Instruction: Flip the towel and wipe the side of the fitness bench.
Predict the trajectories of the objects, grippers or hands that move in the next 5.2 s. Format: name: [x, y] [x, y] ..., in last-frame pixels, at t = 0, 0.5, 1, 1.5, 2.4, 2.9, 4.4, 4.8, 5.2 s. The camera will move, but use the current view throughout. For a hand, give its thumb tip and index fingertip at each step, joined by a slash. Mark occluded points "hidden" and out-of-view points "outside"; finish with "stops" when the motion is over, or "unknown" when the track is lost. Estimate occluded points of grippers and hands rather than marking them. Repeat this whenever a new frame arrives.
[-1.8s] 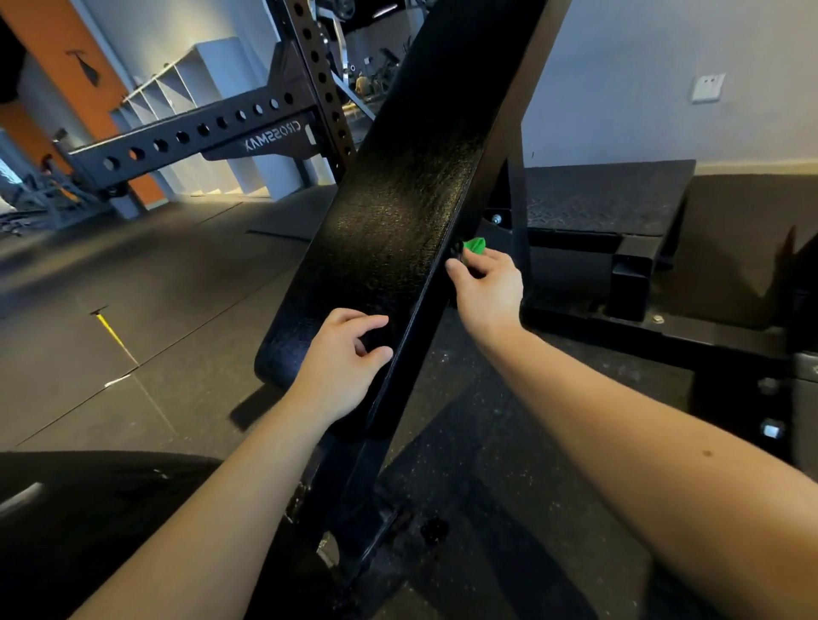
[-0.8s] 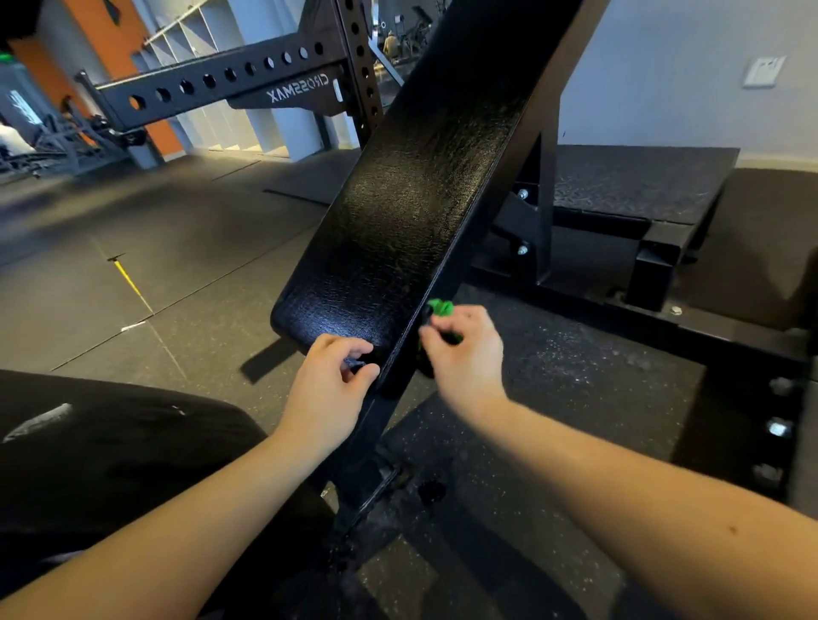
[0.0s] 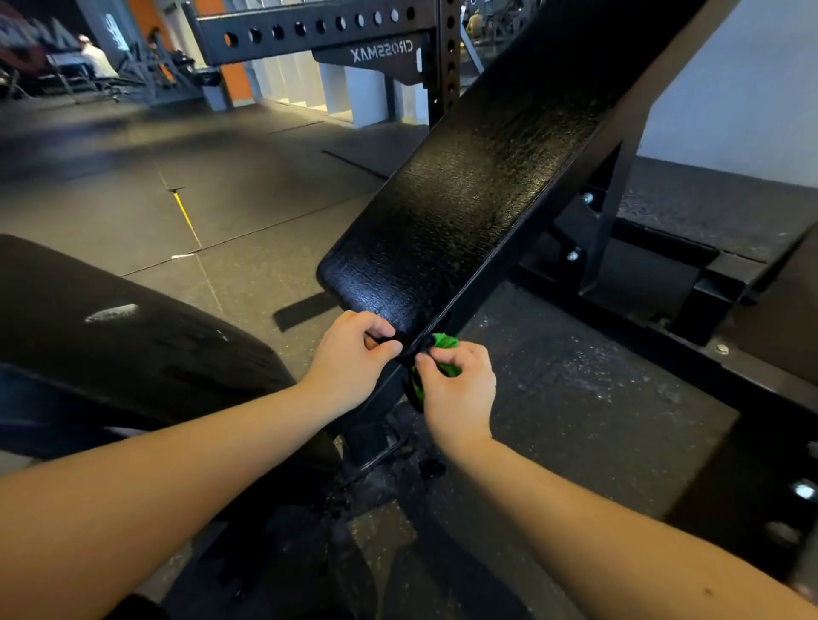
green towel with black trim: [442, 354] [416, 377] [393, 397] [318, 325] [365, 345] [364, 345] hidden hidden hidden
left hand: [397, 345]/[393, 335] [391, 352]/[389, 340] [400, 384]/[386, 384] [317, 334]/[306, 334] [369, 347]/[366, 344] [385, 353]/[372, 347] unknown
right hand: [423, 357]/[428, 360] [397, 376]/[400, 376] [401, 401]/[403, 373] [420, 334]/[458, 324] [410, 331]/[473, 293] [421, 336]/[476, 302] unknown

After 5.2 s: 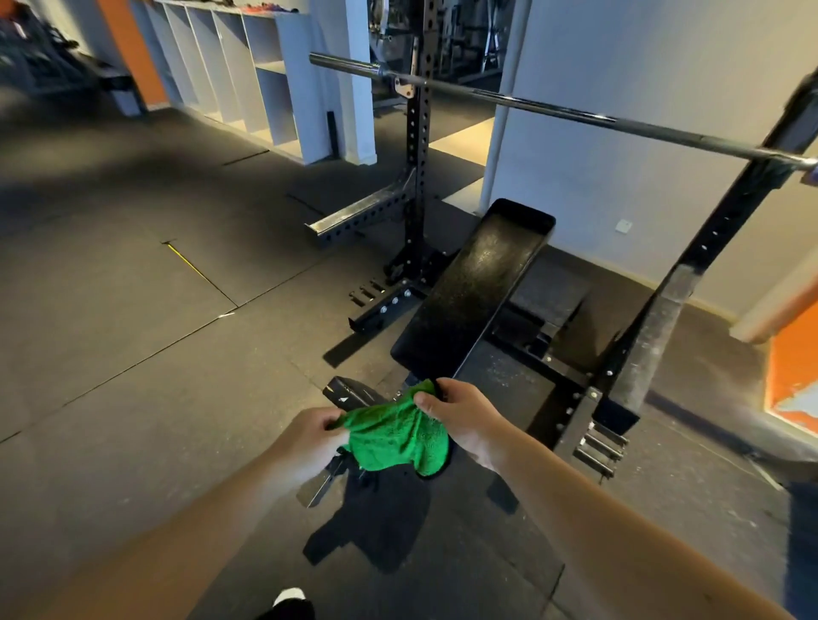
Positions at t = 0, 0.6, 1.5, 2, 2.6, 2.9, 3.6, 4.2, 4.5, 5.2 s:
green towel with black trim: [397, 435] [245, 329] [247, 244] [313, 224] [385, 186] [430, 174] [506, 206] [532, 207] [515, 201] [541, 209]
left hand: [342, 443]/[340, 449] [220, 328]/[231, 305] [240, 232]/[234, 231] [301, 217]/[316, 206] [391, 180]/[388, 179] [437, 169]/[436, 169] [501, 196]/[504, 197] stops
right hand: [412, 394]/[414, 404] [235, 302]/[243, 309] [262, 241]/[271, 250] [321, 217]/[348, 226] [390, 185]/[388, 181] [433, 171]/[437, 169] [510, 205]/[514, 203] [530, 208]/[535, 206] [516, 200]/[513, 203] [546, 210]/[542, 212]

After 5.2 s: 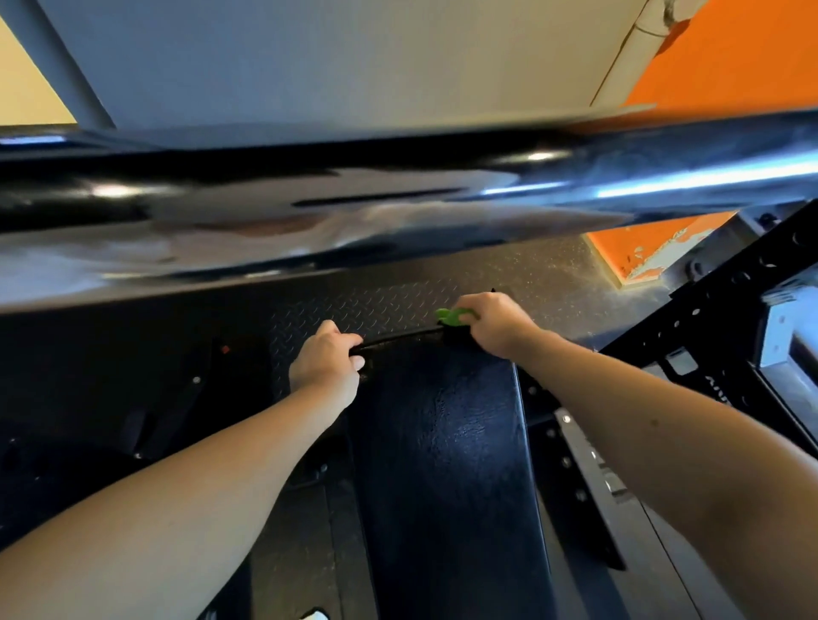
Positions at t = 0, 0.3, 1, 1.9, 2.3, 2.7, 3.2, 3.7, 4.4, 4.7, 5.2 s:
green towel with black trim: [452, 316] [424, 319] [430, 318] [332, 345] [384, 325] [324, 354] [312, 407] [313, 378] [338, 422] [326, 375] [346, 467]
left hand: [353, 348]/[354, 330] [354, 348]/[354, 331] [355, 350]/[355, 332] [341, 367]/[336, 365] [339, 367]/[334, 368] [292, 396]/[301, 388] [307, 408]/[302, 400] [304, 367]/[305, 355] [337, 419]/[345, 421] [324, 379]/[323, 356] [342, 463]/[353, 461]
right hand: [471, 318]/[460, 321] [430, 320]/[420, 319] [439, 323]/[429, 315] [339, 342]/[337, 348] [387, 325]/[386, 327] [332, 359]/[324, 365] [324, 403]/[303, 397] [366, 397]/[365, 367] [356, 410]/[364, 367] [355, 410]/[363, 368] [355, 439]/[356, 409]

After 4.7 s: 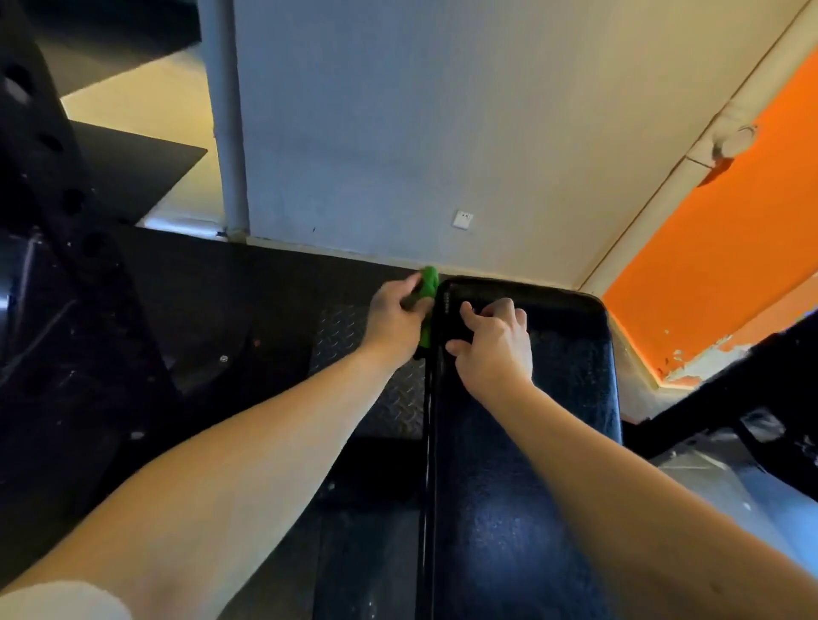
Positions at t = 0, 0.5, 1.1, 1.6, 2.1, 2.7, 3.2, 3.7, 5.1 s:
green towel with black trim: [426, 302] [423, 405] [426, 394] [473, 338] [447, 369] [421, 426] [424, 426] [427, 429] [421, 510]
left hand: [424, 302]/[427, 283] [424, 393]/[431, 401] [420, 382]/[428, 387] [464, 337]/[469, 336] [440, 362]/[443, 348] [421, 422]/[425, 415] [419, 423]/[429, 423] [421, 427]/[431, 431] [417, 492]/[431, 483]
right hand: [453, 337]/[468, 299] [449, 362]/[454, 334] [455, 388]/[460, 358] [479, 428]/[474, 403] [461, 450]/[458, 450] [441, 465]/[455, 430] [444, 467]/[453, 448] [443, 467]/[454, 437] [439, 516]/[440, 478]

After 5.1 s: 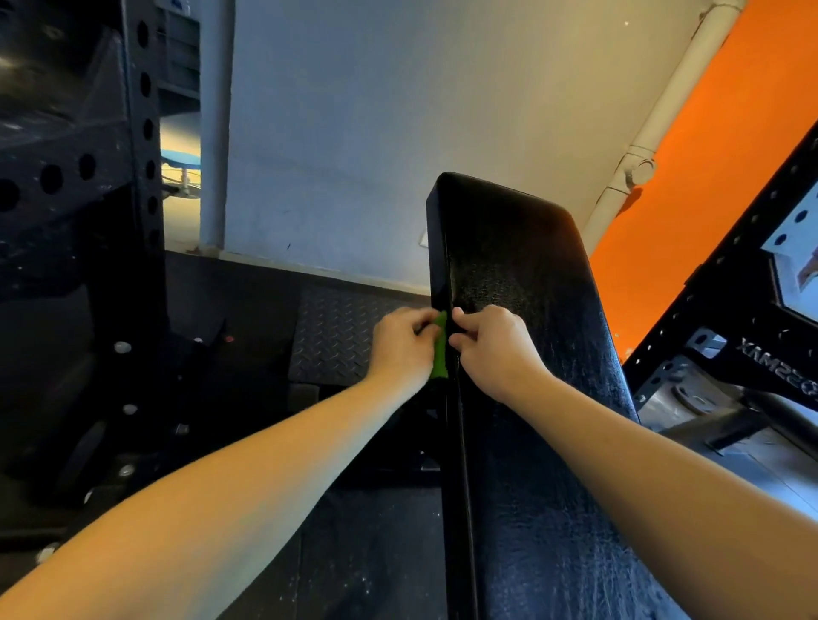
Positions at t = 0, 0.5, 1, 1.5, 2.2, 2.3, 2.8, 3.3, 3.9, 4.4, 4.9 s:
green towel with black trim: [438, 345] [437, 332] [433, 328] [437, 316] [440, 368] [438, 333] [441, 368] [443, 432] [438, 358] [441, 405] [438, 328]
left hand: [434, 325]/[446, 318] [431, 314]/[441, 308] [424, 314]/[434, 305] [423, 304]/[439, 298] [437, 360]/[445, 349] [434, 324]/[439, 314] [434, 356]/[443, 344] [438, 410]/[452, 402] [429, 349]/[438, 337] [434, 389]/[449, 385] [429, 330]/[437, 319]
right hand: [459, 329]/[455, 307] [466, 347]/[463, 327] [464, 357]/[461, 335] [466, 357]/[460, 336] [463, 357]/[458, 337] [465, 357]/[457, 339] [464, 359]/[459, 333] [465, 367]/[463, 340] [471, 399]/[469, 373] stops

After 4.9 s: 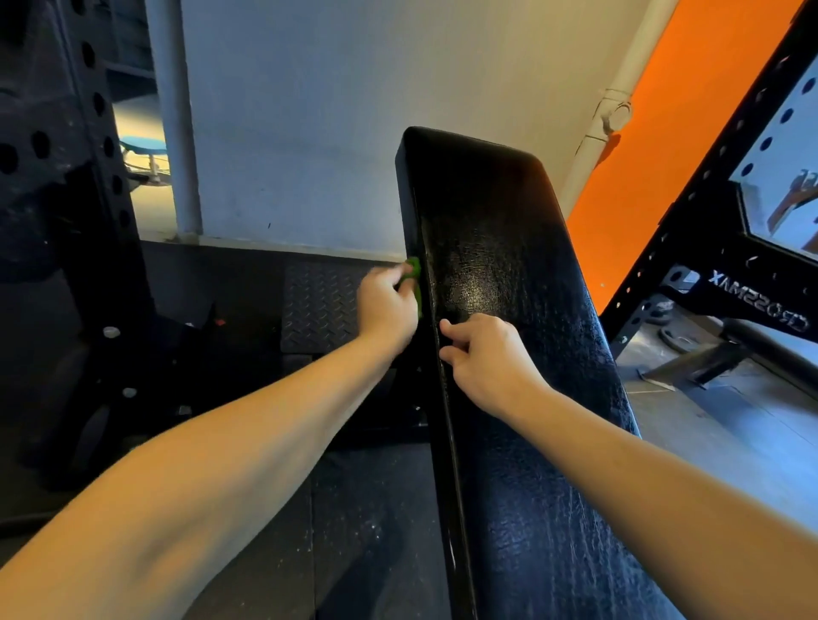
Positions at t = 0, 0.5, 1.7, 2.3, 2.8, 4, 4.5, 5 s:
green towel with black trim: [414, 281] [410, 260] [431, 246] [437, 265] [556, 297] [423, 388] [392, 421] [427, 375]
left hand: [405, 284]/[413, 273] [402, 260]/[411, 251] [434, 360]/[430, 351] [432, 370]/[438, 352] [446, 364]/[434, 352] [402, 361]/[406, 353] [389, 390]/[390, 391] [425, 374]/[425, 363]
right hand: [446, 339]/[443, 321] [449, 338]/[443, 328] [441, 272]/[435, 255] [457, 284]/[449, 263] [570, 334]/[565, 299] [434, 368]/[422, 383] [434, 399]/[419, 387] [479, 479]/[479, 461]

